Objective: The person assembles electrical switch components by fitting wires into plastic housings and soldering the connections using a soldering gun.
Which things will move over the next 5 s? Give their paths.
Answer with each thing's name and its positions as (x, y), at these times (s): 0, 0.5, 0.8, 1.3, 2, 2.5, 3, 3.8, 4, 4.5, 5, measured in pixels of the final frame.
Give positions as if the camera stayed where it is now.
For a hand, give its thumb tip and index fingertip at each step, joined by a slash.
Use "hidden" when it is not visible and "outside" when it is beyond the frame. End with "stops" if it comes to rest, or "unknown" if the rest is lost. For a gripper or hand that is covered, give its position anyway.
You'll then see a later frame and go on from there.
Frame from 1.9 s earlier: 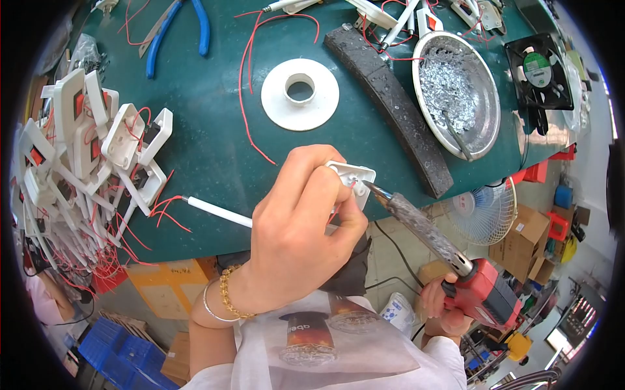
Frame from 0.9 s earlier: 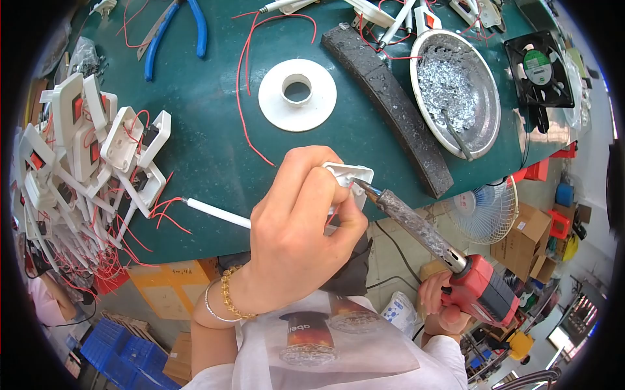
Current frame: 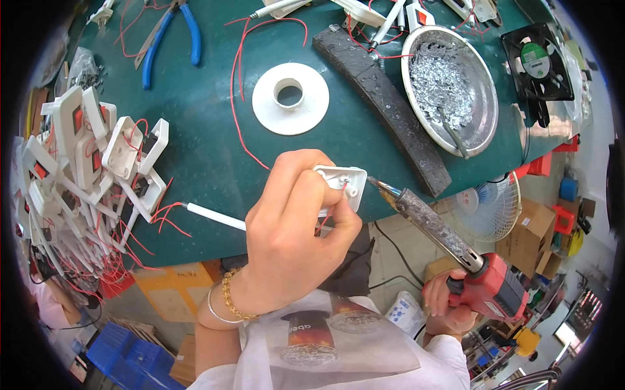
red soldering gun: (482, 275) (490, 270) (493, 267) (499, 266) (506, 252) (511, 253) (523, 252) (495, 229) (471, 227) (508, 241) (515, 246)
white switch assembly with red wires: (341, 185) (340, 187) (340, 188) (341, 190) (320, 199) (291, 256) (68, 327) hidden hidden hidden hidden
left hand: (334, 198)/(331, 198) (333, 196)/(334, 195) (334, 197)/(333, 196) (336, 199)/(329, 202) (314, 210)/(300, 209) (243, 249)/(234, 229) (88, 317)/(80, 311) unknown
right hand: (474, 325)/(456, 261) (473, 322)/(449, 266) (476, 322)/(454, 259) (482, 318)/(462, 256) (486, 304)/(471, 253) (489, 287)/(474, 248) (486, 300)/(450, 271) (466, 281)/(449, 224) (452, 284)/(436, 223) (480, 287)/(475, 236) (489, 284)/(489, 242)

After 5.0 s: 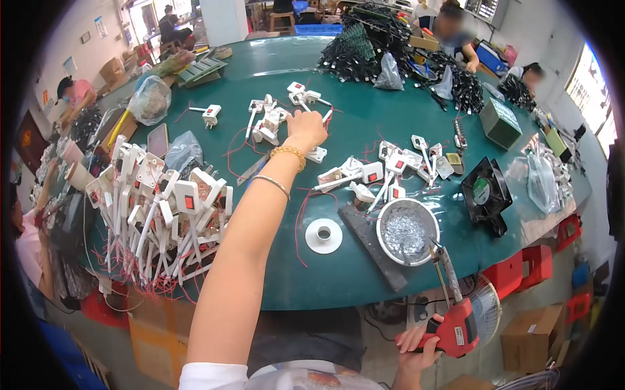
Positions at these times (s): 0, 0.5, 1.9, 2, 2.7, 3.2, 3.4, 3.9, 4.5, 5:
red soldering gun: (458, 311) (454, 310) (418, 305) (417, 302) (386, 287) (360, 276) (377, 276) (368, 278) (361, 283) (365, 276)
white switch assembly with red wires: (316, 146) (291, 159) (269, 269) (272, 274) (255, 299) (297, 316) (311, 311) (314, 299) (309, 297) (314, 302)
left hand: (318, 130)/(313, 126) (319, 155)/(313, 144) (250, 268)/(242, 265) (253, 280)/(245, 279) (211, 295)/(224, 296) (223, 301)/(226, 306) (247, 307)/(246, 307) (314, 310)/(308, 305) (302, 293)/(299, 293) (309, 302)/(305, 301)
right hand: (440, 338)/(438, 314) (437, 336)/(433, 314) (394, 337)/(394, 309) (392, 337)/(392, 308) (337, 314)/(363, 288) (320, 314)/(335, 283) (327, 309)/(341, 283) (323, 304)/(325, 286) (317, 311)/(322, 288) (326, 303)/(328, 285)

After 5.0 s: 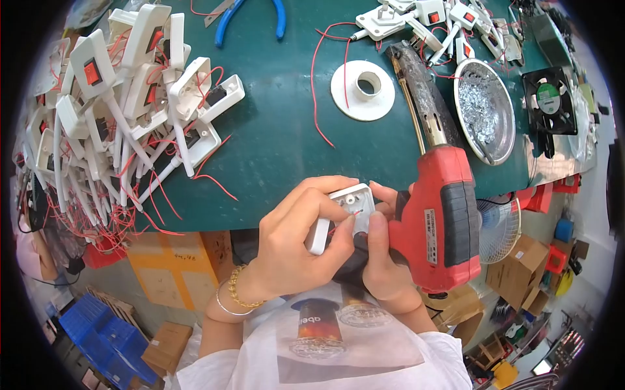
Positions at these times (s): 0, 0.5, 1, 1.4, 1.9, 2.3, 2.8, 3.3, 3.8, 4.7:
red soldering gun: (444, 175) (444, 160) (445, 158) (443, 156) (441, 157) (446, 156) (433, 156) (462, 166) (457, 150) (444, 145)
white switch assembly with red wires: (350, 209) (364, 217) (367, 216) (366, 217) (367, 215) (368, 214) (359, 219) (368, 202) (368, 206) (367, 211)
left hand: (346, 215)/(340, 216) (358, 218)/(354, 217) (362, 216)/(358, 214) (363, 216)/(359, 213) (363, 215)/(357, 214) (362, 214)/(360, 212) (356, 224)/(351, 220) (363, 215)/(360, 208) (358, 213)/(350, 210) (361, 215)/(352, 212)
right hand: (373, 215)/(379, 183) (383, 216)/(388, 182) (372, 224)/(409, 175) (384, 215)/(390, 182) (384, 217)/(391, 181) (377, 217)/(414, 175) (373, 221)/(382, 186) (388, 211)/(399, 168) (383, 209)/(394, 170) (380, 216)/(386, 184)

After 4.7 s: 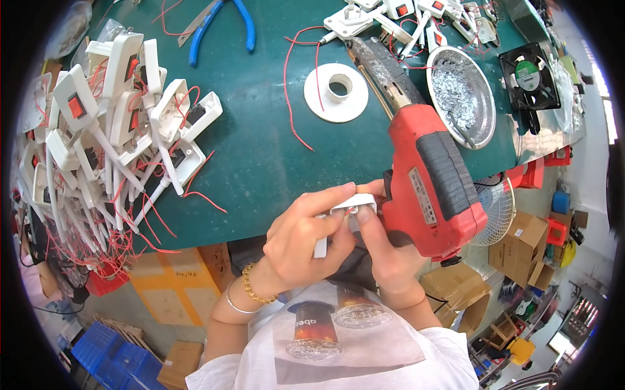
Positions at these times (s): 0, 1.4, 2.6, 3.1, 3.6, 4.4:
red soldering gun: (420, 136) (473, 272) (472, 274) (466, 276) (464, 276) (473, 272)
white switch assembly with red wires: (352, 210) (354, 183) stops
left hand: (347, 214)/(336, 212) (343, 195)/(338, 190) stops
right hand: (365, 213)/(367, 181) (469, 327)/(445, 272) (448, 322)/(446, 297) (430, 321)/(433, 311) (426, 325)/(443, 294) (452, 327)/(435, 270)

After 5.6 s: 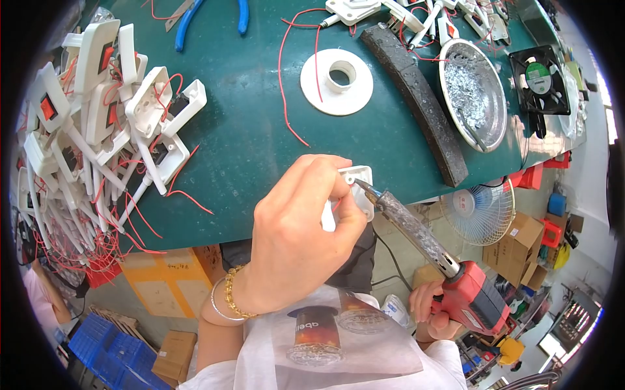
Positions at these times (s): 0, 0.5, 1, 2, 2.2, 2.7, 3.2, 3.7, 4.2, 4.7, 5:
red soldering gun: (463, 280) (464, 277) (479, 277) (502, 250) (504, 246) (506, 243) (506, 245) (457, 264) (458, 271) (473, 265) (493, 252)
white switch assembly with red wires: (356, 189) (356, 189) (353, 189) (348, 192) (346, 192) (343, 189) (336, 205) (331, 185) stops
left hand: (341, 199)/(336, 195) (342, 196)/(338, 196) (342, 196)/(337, 194) (339, 198)/(334, 196) (338, 198)/(332, 196) (336, 195)/(331, 193) (332, 209)/(323, 207) (317, 186)/(316, 191) (322, 188)/(317, 188) stops
right hand: (426, 323)/(439, 298) (444, 332)/(435, 281) (455, 334)/(442, 271) (486, 308)/(466, 249) (487, 296)/(468, 245) (493, 292)/(475, 243) (492, 295)/(475, 247) (454, 321)/(425, 269) (432, 328)/(426, 313) (459, 323)/(426, 289) (480, 309)/(457, 254)

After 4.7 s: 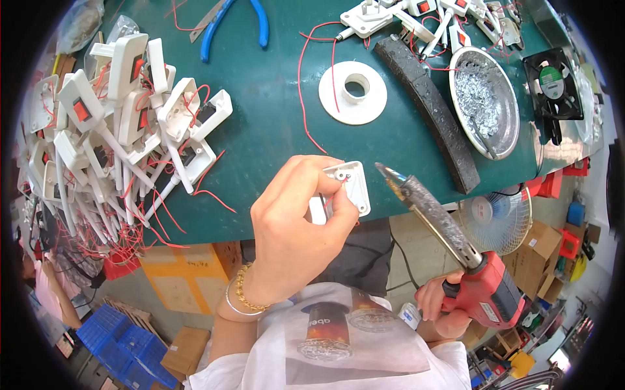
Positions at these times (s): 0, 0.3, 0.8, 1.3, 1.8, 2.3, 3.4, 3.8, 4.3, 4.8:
red soldering gun: (480, 271) (501, 259) (511, 242) (511, 239) (515, 228) (527, 250) (540, 222) (491, 140) (497, 155) (462, 206)
white switch assembly with red wires: (345, 187) (346, 188) (253, 270) hidden hidden hidden hidden hidden hidden hidden
white switch assembly with red wires: hidden hidden outside outside outside outside (364, 40) (309, 134) (386, 236) (370, 254)
left hand: (339, 192)/(331, 193) (341, 191)/(332, 195) (233, 255)/(221, 267) unknown
right hand: (464, 328)/(435, 293) (485, 315)/(466, 260) (498, 286)/(483, 252) (491, 278)/(466, 269) (498, 269)/(491, 234) (504, 279)/(487, 276) (480, 249)/(507, 208) (392, 222)/(438, 147) (374, 212)/(433, 161) (369, 236)/(401, 178)

